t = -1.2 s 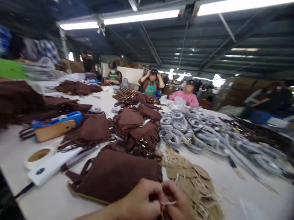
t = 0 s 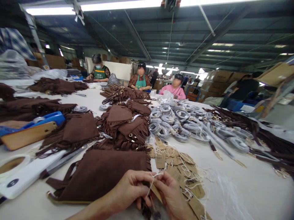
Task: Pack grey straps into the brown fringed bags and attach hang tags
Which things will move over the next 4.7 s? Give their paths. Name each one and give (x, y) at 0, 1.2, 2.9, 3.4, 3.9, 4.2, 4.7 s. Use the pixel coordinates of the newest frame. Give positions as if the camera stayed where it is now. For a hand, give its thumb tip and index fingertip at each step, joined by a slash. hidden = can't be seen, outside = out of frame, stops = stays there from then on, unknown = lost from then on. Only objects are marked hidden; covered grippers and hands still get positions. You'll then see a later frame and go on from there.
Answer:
brown fringed bag: (107, 174) (107, 174) hidden (81, 118) (82, 126) stops
brown fringed bag: (133, 128) (133, 128) (133, 128) (133, 128) (139, 125) (137, 123) (131, 141)
kraft paper hang tag with string: (156, 192) (135, 175) hidden (105, 139) (107, 143) (107, 143) hidden
left hand: (149, 194)/(160, 186) (130, 172)/(137, 169) unknown
right hand: (153, 178)/(159, 183) (141, 188)/(143, 176) unknown

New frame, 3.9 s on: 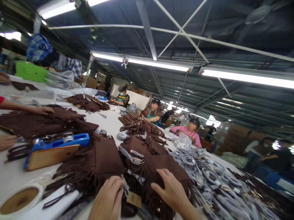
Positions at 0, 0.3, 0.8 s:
brown fringed bag: (160, 173) (157, 169) (153, 200)
left hand: (120, 190)/(125, 191) (120, 195)/(124, 199) (139, 210)/(138, 197)
right hand: (155, 184)/(155, 172) (167, 180)/(159, 175) outside

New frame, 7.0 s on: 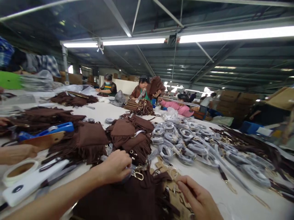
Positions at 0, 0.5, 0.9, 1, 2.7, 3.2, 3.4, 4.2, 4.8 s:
brown fringed bag: (124, 199) (124, 199) (124, 199) (124, 199) (124, 199) (120, 205) (121, 199) (123, 207) (121, 206)
coiled grey wrapped strap: (125, 176) (126, 164) (110, 178) (110, 179) outside hidden hidden hidden hidden
left hand: (128, 173)/(128, 172) (122, 164)/(128, 163) (115, 163)/(129, 150) (115, 164)/(128, 154) (150, 158)/(145, 171) (114, 215)/(112, 218) outside/(115, 217) (122, 183)/(124, 188) (117, 174)/(122, 177)

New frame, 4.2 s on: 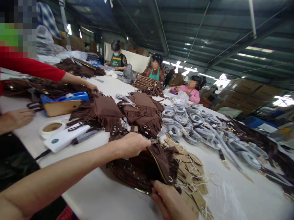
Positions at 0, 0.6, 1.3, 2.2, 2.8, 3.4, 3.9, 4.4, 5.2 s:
brown fringed bag: (143, 165) (142, 164) (140, 162) (141, 159) (144, 159) (144, 159) (142, 156) (141, 153) (142, 152)
coiled grey wrapped strap: hidden hidden hidden (143, 194) (133, 194) (132, 193) (133, 186) (135, 183) (132, 181)
left hand: (143, 149)/(144, 152) (137, 141)/(141, 144) (126, 153)/(131, 154) (121, 152)/(124, 147) (116, 156)/(123, 159) (120, 160)/(121, 163) (127, 163)/(130, 164) (135, 165)/(138, 167) (134, 165)/(135, 166)
right hand: (158, 198)/(155, 202) (159, 179)/(162, 190) (134, 179)/(136, 188) (134, 164)/(138, 173) (128, 162)/(130, 171) (128, 161)/(128, 167) (141, 154)/(138, 152) (152, 147)/(148, 145) (139, 156)/(136, 156)

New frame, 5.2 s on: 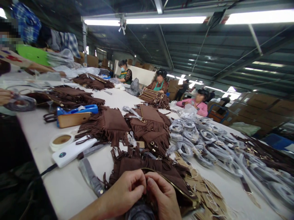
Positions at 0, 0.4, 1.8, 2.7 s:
coiled grey wrapped strap: (140, 213) (140, 215) outside (140, 219)
left hand: (142, 191)/(143, 193) (129, 181)/(132, 187) (141, 188)/(143, 190) (141, 186)/(143, 190)
right hand: (148, 180)/(144, 179) (151, 178)/(148, 183) (146, 185)/(141, 191) (143, 185)/(140, 193)

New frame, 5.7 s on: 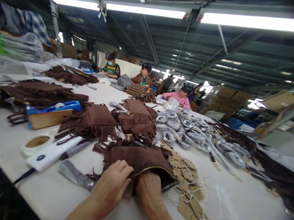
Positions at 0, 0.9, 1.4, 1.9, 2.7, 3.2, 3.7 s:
brown fringed bag: (138, 164) (139, 166) (138, 164) (136, 165) (134, 164) (136, 169) (135, 171)
left hand: (126, 178)/(132, 176) (109, 178)/(116, 178) (109, 177)/(119, 176) (131, 188)/(149, 171) (160, 198)/(169, 199) (172, 218)/(172, 200) (164, 212)/(167, 204)

